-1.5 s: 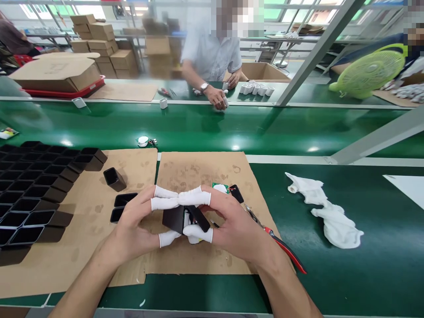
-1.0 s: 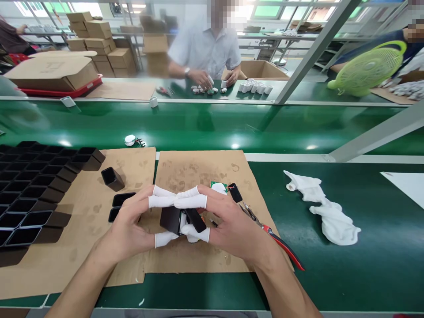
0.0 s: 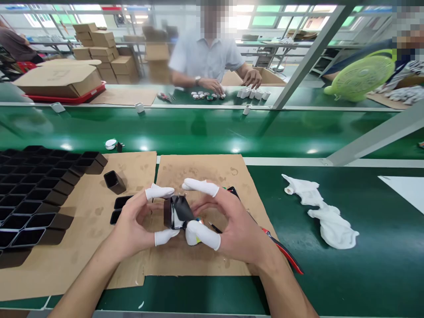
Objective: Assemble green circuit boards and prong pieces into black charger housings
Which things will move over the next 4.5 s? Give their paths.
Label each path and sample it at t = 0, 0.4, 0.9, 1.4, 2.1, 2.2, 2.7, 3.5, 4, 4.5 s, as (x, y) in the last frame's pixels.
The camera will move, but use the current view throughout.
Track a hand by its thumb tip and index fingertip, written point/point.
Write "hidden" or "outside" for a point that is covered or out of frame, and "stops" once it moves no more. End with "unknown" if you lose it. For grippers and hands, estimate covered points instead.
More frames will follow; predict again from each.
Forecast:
black charger with pronged cover: (178, 213) (164, 196) (182, 231) (187, 237) (188, 240) (189, 240) (189, 241) (186, 238) (186, 240) (185, 241)
black tweezers: hidden (215, 228) (228, 266) (224, 267) (225, 272) (226, 272) (227, 273) (226, 274) (220, 278) (220, 278)
left hand: (175, 226)/(172, 193) (167, 207)/(159, 184) (177, 229)/(184, 211) (175, 235)/(179, 222) (181, 236)/(186, 233) (179, 236)/(186, 235) (180, 235)/(183, 238) (180, 233)/(184, 231) unknown
right hand: (191, 222)/(184, 183) (220, 225)/(222, 224) (224, 268)/(218, 257) (220, 266)/(206, 254) (219, 268)/(205, 268) (220, 266)/(207, 271) (223, 262)/(214, 284) (220, 263)/(205, 262) (218, 271)/(203, 269) (219, 271)/(204, 277)

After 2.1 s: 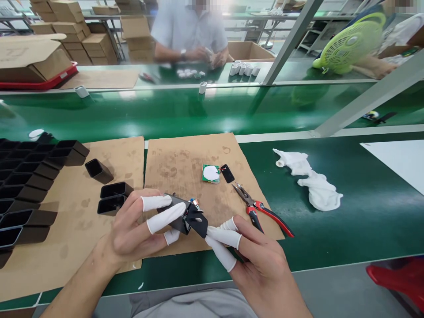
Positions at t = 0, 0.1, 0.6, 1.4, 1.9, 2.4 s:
right hand: (217, 241)/(203, 242) (218, 238)/(205, 245) (221, 234)/(214, 256) (218, 236)/(203, 236) (217, 243)/(201, 244) (218, 243)/(203, 251)

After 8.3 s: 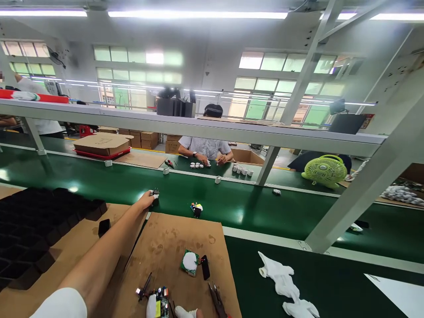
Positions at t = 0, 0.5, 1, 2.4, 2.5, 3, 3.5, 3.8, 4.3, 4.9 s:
black charger with pronged cover: hidden (146, 199) (115, 194) stops
empty black charger housing: (96, 264) (96, 264) (96, 264) (151, 281) (150, 280) stops
green circuit board with attached black prong piece: (158, 304) (158, 304) (158, 304) (178, 311) (175, 309) (167, 306) (164, 306) (157, 290) (158, 296) (168, 303)

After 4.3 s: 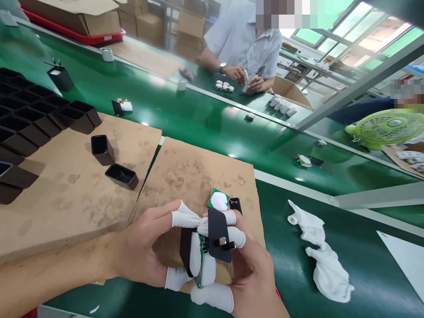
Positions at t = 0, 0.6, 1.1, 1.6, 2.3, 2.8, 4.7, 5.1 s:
green circuit board with attached black prong piece: (202, 258) (217, 269) (208, 265) (207, 264) (224, 260) (213, 265) (223, 241) (245, 261)
left hand: (201, 291)/(208, 230) (200, 283)/(210, 231) (198, 287)/(210, 227) (199, 286)/(209, 228) (197, 281)/(207, 229) (196, 273)/(208, 225) unknown
right hand: (182, 309)/(196, 235) outside/(218, 232) (205, 313)/(224, 228) (200, 308)/(225, 224) (229, 264)/(230, 221) outside/(211, 228) (216, 245)/(262, 213) (266, 301)/(232, 216)

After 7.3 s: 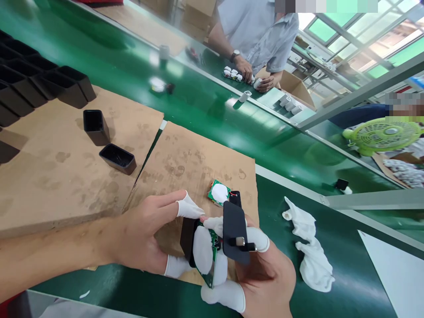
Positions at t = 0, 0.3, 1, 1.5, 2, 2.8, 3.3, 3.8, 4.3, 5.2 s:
empty black charger housing: (191, 241) (190, 241) (190, 241) (199, 240) (193, 243) (190, 241) (198, 243) (230, 266) hidden hidden
green circuit board with attached black prong piece: (207, 253) (205, 251) (201, 249) (241, 268) (210, 258) (203, 253) (246, 272) hidden hidden hidden
left hand: (201, 268)/(211, 223) (201, 273)/(207, 222) (198, 265)/(209, 226) (192, 253)/(206, 225) (197, 268)/(206, 227) (196, 269)/(206, 225) (199, 265)/(206, 227) (216, 264)/(272, 234) unknown
right hand: (193, 290)/(215, 232) (195, 290)/(219, 233) (185, 283)/(208, 223) outside/(246, 236) (199, 295)/(223, 239) (190, 288)/(216, 242) outside/(261, 228) unknown

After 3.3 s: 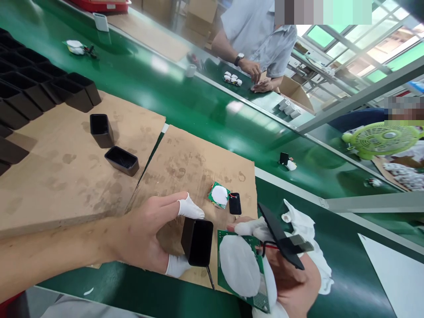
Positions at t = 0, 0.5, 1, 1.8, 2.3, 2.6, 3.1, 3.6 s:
empty black charger housing: (197, 241) (227, 260) hidden hidden hidden hidden hidden hidden
left hand: (199, 263)/(206, 226) (215, 260)/(264, 229) unknown

